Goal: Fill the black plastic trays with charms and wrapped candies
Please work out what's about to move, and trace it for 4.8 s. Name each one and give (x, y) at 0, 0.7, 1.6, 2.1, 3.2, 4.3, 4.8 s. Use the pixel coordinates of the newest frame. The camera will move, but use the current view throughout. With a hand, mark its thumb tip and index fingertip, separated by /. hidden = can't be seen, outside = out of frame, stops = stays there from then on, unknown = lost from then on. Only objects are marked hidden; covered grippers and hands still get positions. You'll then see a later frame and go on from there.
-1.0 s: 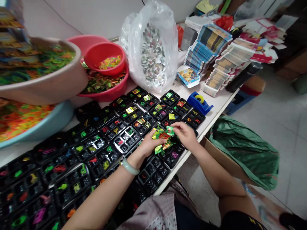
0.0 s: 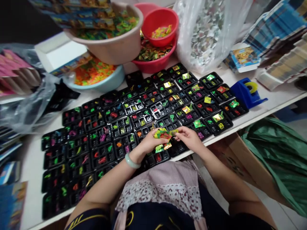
bunch of shiny wrapped candies: (163, 135) (150, 144) (140, 138) (138, 130) (134, 118) (112, 123) (112, 119)
yellow wrapped candy: (174, 132) hidden (173, 140) stops
left hand: (169, 141)/(165, 134) (159, 149)/(157, 143) (145, 139)/(144, 134) (143, 131)/(141, 126) (138, 120)/(139, 114) (114, 120)/(115, 116) (113, 115)/(113, 110)
right hand: (175, 134)/(174, 133) (156, 143)/(158, 142) (169, 117)/(169, 115) (144, 117)/(145, 115) (129, 110)/(134, 109) (133, 75)/(132, 75) (114, 112)/(118, 113)

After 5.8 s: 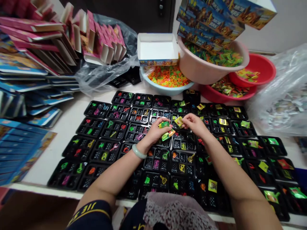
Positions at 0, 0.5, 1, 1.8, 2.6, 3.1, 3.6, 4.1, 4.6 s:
bunch of shiny wrapped candies: (166, 129) (171, 141) (173, 150) (168, 158) (164, 157) (169, 163) (172, 171) (163, 173) (159, 179)
green wrapped candy: hidden hidden hidden hidden hidden hidden (177, 186) (189, 188) hidden
left hand: (173, 128)/(170, 122) (176, 141)/(174, 133) (179, 150)/(178, 141) (175, 159)/(173, 147) (172, 159)/(167, 149) (176, 161)/(171, 153) (179, 173)/(174, 162) (172, 173)/(166, 163) (166, 178)/(162, 170)
right hand: (181, 118)/(184, 120) (178, 131)/(177, 132) (185, 139)/(185, 138) (190, 157)/(188, 154) (188, 135)/(188, 133) (171, 176)/(176, 173) (182, 195)/(185, 184) (195, 189)/(191, 183) (162, 187)/(167, 183)

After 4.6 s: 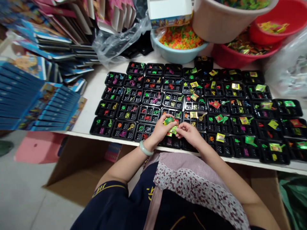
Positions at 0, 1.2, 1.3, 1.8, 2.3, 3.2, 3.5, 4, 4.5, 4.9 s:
bunch of shiny wrapped candies: (171, 125) (156, 119) (157, 119) (155, 108) (160, 102) (157, 89) (152, 85) (150, 83) (139, 83) (141, 85)
left hand: (177, 123)/(173, 119) (162, 119)/(161, 114) (165, 119)/(163, 115) (162, 105)/(162, 106) (168, 102)/(165, 100) (164, 87)/(161, 86) (157, 81)/(156, 82) (156, 81)/(153, 83) (141, 78)/(140, 80) (144, 81)/(142, 81)
right hand: (174, 129)/(178, 130) (169, 113)/(168, 109) (165, 114)/(164, 111) (173, 97)/(174, 97) (163, 97)/(165, 98) (160, 83)/(164, 86) (170, 67)/(173, 68) (156, 76)/(158, 77) (152, 63)/(152, 64) (142, 79)/(146, 80)

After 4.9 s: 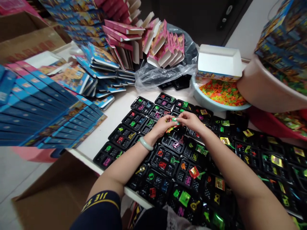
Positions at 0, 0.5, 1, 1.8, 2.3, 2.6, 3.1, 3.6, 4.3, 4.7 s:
bunch of shiny wrapped candies: (172, 125) (167, 135) (163, 147) (153, 163) (142, 174) (144, 173) (111, 177) (127, 172) (140, 146) (139, 133)
red wrapped candy: hidden hidden hidden hidden hidden hidden (143, 165) (137, 162) (142, 148) (144, 141)
left hand: (178, 123)/(175, 120) (175, 134)/(172, 129) (170, 149)/(168, 139) (159, 165)/(157, 156) (152, 171)/(151, 163) (150, 167)/(150, 162) (121, 170)/(122, 160) (134, 166)/(133, 162) (144, 145)/(143, 139) (144, 133)/(142, 130)
right hand: (176, 118)/(179, 119) (173, 129)/(175, 130) (170, 143)/(172, 142) (172, 155)/(171, 152) (162, 182)/(163, 178) (144, 183)/(152, 176) (140, 171)/(141, 164) (131, 173)/(137, 166) (141, 150)/(148, 146) (157, 129)/(157, 126)

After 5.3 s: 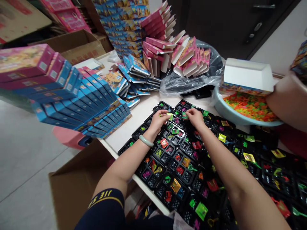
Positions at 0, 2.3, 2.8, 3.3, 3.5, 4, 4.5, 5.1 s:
small bunch of green wrapped candies: hidden hidden hidden outside (256, 145) (161, 145) (137, 139) (130, 141)
left hand: (171, 116)/(168, 113) (143, 103)/(144, 103) unknown

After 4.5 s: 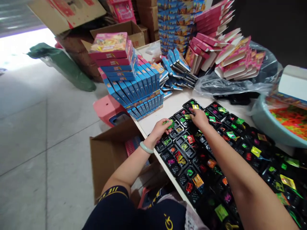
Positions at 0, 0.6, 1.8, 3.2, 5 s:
small bunch of green wrapped candies: (169, 125) (163, 126) (229, 150) hidden hidden
left hand: (174, 122)/(171, 123) (165, 123)/(164, 124) (231, 151)/(238, 143) unknown
right hand: (190, 115)/(189, 112) (179, 123)/(178, 121) (228, 156)/(224, 152) unknown

